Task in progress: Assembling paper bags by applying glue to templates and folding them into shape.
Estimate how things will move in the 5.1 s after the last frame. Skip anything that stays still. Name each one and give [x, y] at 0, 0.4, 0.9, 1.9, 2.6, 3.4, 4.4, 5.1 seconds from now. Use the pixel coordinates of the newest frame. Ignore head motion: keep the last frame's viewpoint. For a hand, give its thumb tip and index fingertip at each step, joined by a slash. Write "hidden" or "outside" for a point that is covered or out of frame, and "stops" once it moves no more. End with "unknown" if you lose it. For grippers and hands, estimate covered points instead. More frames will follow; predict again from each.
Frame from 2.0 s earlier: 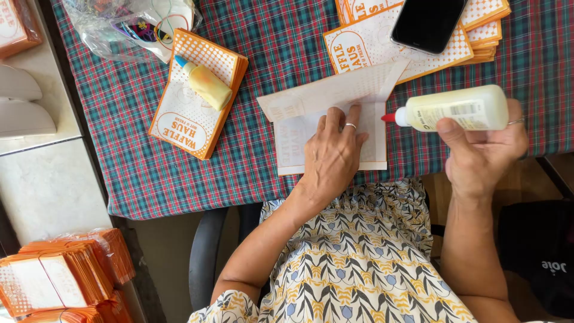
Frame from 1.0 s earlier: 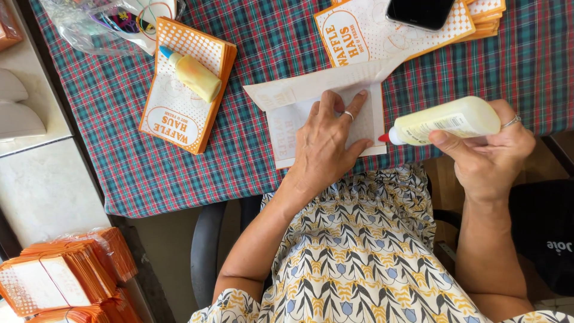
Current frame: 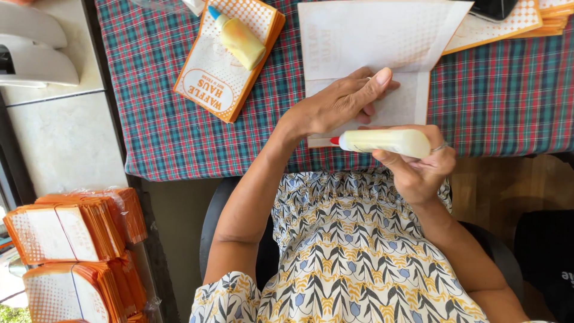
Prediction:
large glue bottle with red tip: [384, 142] [408, 120] [562, 60] [568, 68] stops
Waffle Haus paper bag: [370, 72] [370, 72] [371, 69] [371, 105] stops
left hand: [385, 73]/[390, 101] [375, 70]/[393, 91] [403, 119]/[398, 99] [372, 162]/[374, 158] [343, 144]/[355, 134] [339, 142]/[346, 132] [335, 152]/[339, 136] [373, 129]/[361, 130]
right hand: [377, 149]/[395, 134] [410, 138]/[455, 104] outside [428, 121]/[418, 118] [418, 143]/[420, 138] [415, 138]/[414, 137] [416, 136]/[417, 138] [417, 136]/[427, 69]

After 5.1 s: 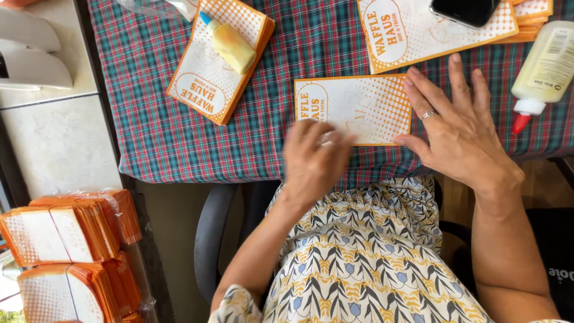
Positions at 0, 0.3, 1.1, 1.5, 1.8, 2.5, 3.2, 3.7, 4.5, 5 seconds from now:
small glue bottle with blue tip: [231, 45] [231, 45] [231, 45] [231, 45] [218, 42] [251, 52] stops
Waffle Haus paper bag: [353, 109] [348, 112] [362, 117] [229, 120] [173, 38] [211, 67] stops
Waffle Haus paper bag: [430, 31] [430, 31] [430, 31] [430, 31] [430, 31] [430, 31] [433, 22] [412, 56] [372, 98] [361, 100]
black smartphone: [465, 9] [465, 9] [465, 9] [465, 9] [465, 9] [465, 9] outside outside [464, 19] [464, 19]
left hand: [356, 135]/[345, 136] [396, 109]/[393, 73] [384, 191]/[369, 111] [167, 151]/[156, 119] [169, 92]/[136, 69] [269, 81]/[255, 66] [408, 65]/[409, 43] [367, 97]/[367, 104] [365, 153]/[389, 146] [383, 123]/[377, 98]
right hand: [399, 141]/[407, 78] [403, 142]/[405, 82] [401, 119]/[415, 82] [261, 59]/[258, 34] [230, 59]/[227, 30] [287, 50]/[299, 25] [445, 33]/outside [455, 22]/outside [435, 123]/[413, 117] [550, 79]/[569, 53]

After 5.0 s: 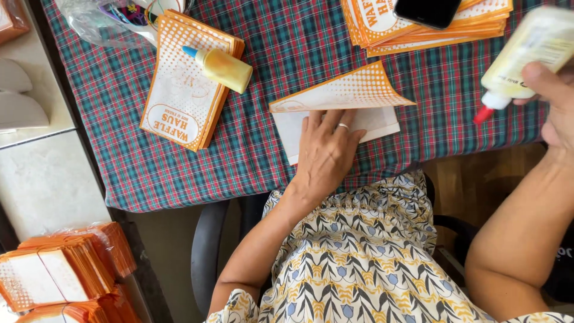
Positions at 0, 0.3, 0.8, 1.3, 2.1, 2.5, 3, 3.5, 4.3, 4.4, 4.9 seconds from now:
large glue bottle with red tip: [527, 58] [479, 70] [443, 58] [450, 99] [373, 144] [343, 149] [515, 66] [494, 81] stops
Waffle Haus paper bag: [339, 106] [326, 98] [325, 93] [327, 98] [327, 116] stops
left hand: [363, 126]/[354, 102] [372, 116]/[351, 78] [376, 127]/[350, 75] [375, 127]/[350, 77] [340, 105]/[343, 125] [333, 98]/[353, 99] [359, 184]/[359, 181] [309, 159]/[312, 150] [304, 159]/[308, 148] [304, 158]/[308, 149] [338, 151]/[348, 139]
right hand: [525, 66]/[540, 38] [469, 85]/[505, 58] [431, 68]/[465, 47] [437, 110]/[467, 92] [367, 152]/[387, 141] [341, 159]/[353, 146] [532, 54]/[544, 46] [376, 139]/[374, 138] [378, 134]/[377, 136] [376, 136]/[377, 133] [387, 140]/[365, 77]

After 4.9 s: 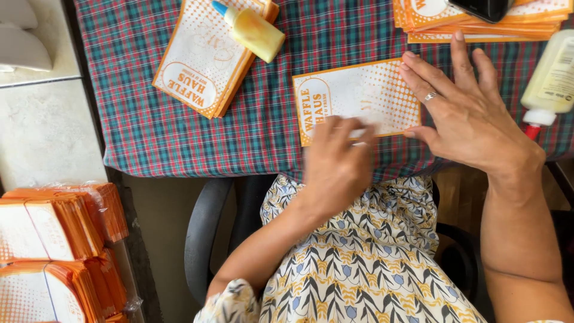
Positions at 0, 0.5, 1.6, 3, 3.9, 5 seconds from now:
large glue bottle with red tip: [552, 79] [552, 79] [552, 79] outside [568, 97] [476, 109]
small glue bottle with blue tip: [255, 33] [255, 33] [128, 33] [198, 54] stops
Waffle Haus paper bag: [358, 100] [357, 101] [317, 65] [218, 48] stops
Waffle Haus paper bag: [466, 11] [466, 11] [466, 11] outside [366, 107] [349, 105]
left hand: [363, 140]/[377, 128] [299, 103]/[304, 72] [156, 29]/[58, 25] [407, 12]/outside [321, 106]/[319, 107] [374, 121]/[377, 86]
right hand: [413, 136]/[404, 65] [409, 135]/[403, 67] [344, 100]/[310, 89] [563, 87]/outside outside [455, 120]/[489, 107]

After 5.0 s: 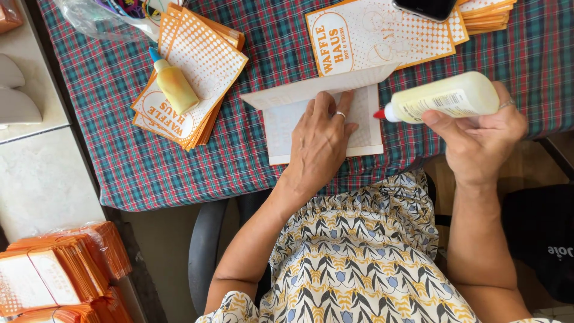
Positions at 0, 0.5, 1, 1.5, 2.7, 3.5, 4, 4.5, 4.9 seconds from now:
large glue bottle with red tip: [441, 99] [441, 87] [452, 129] [414, 141] [521, 76] [502, 82] stops
Waffle Haus paper bag: [321, 112] [321, 99] [318, 95] [313, 96] [333, 127] [321, 122] stops
left hand: [352, 122]/[348, 89] [367, 143]/[351, 88] [368, 138]/[346, 87] [342, 126]/[344, 108] [345, 111]/[343, 98] [302, 163]/[310, 152] [302, 164]/[309, 153] [308, 158]/[309, 153] [355, 104]/[350, 86]
right hand: [428, 111]/[457, 95] [426, 95]/[457, 87] [440, 140]/[472, 122] [400, 148]/[429, 140] [531, 85]/[545, 69] [370, 146]/[367, 143] [372, 141]/[368, 139] [380, 143]/[366, 79] [382, 140]/[363, 83]

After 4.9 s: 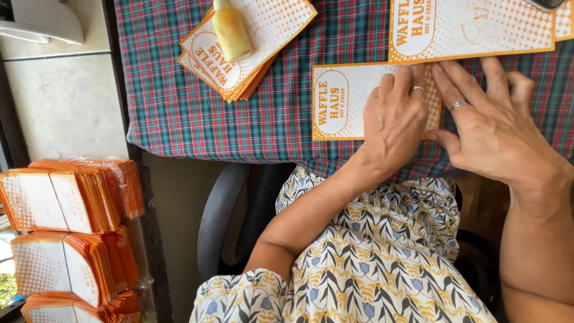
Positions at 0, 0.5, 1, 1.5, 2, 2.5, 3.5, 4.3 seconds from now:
small glue bottle with blue tip: [231, 30] [231, 30] [231, 30] [226, 17] [221, 4] outside outside outside
Waffle Haus paper bag: [372, 101] [377, 101] [384, 142] [209, 31] [259, 40] stops
Waffle Haus paper bag: [471, 25] [471, 25] [471, 25] [466, 15] [464, 13] [473, 15] [396, 88] [398, 88]
left hand: [413, 92]/[414, 70] [302, 94]/[306, 63] [363, 167]/[405, 131] [197, 74]/[197, 33] [250, 11]/[209, 3] [235, 14]/outside [283, 34]/outside [399, 124]/[395, 107]
right hand: [434, 136]/[432, 69] [433, 139]/[438, 64] [490, 51]/[491, 20] [454, 70]/[471, 34] [467, 48]/[465, 37] [462, 47]/[478, 24] [400, 138]/[403, 110] [505, 111]/[505, 96]

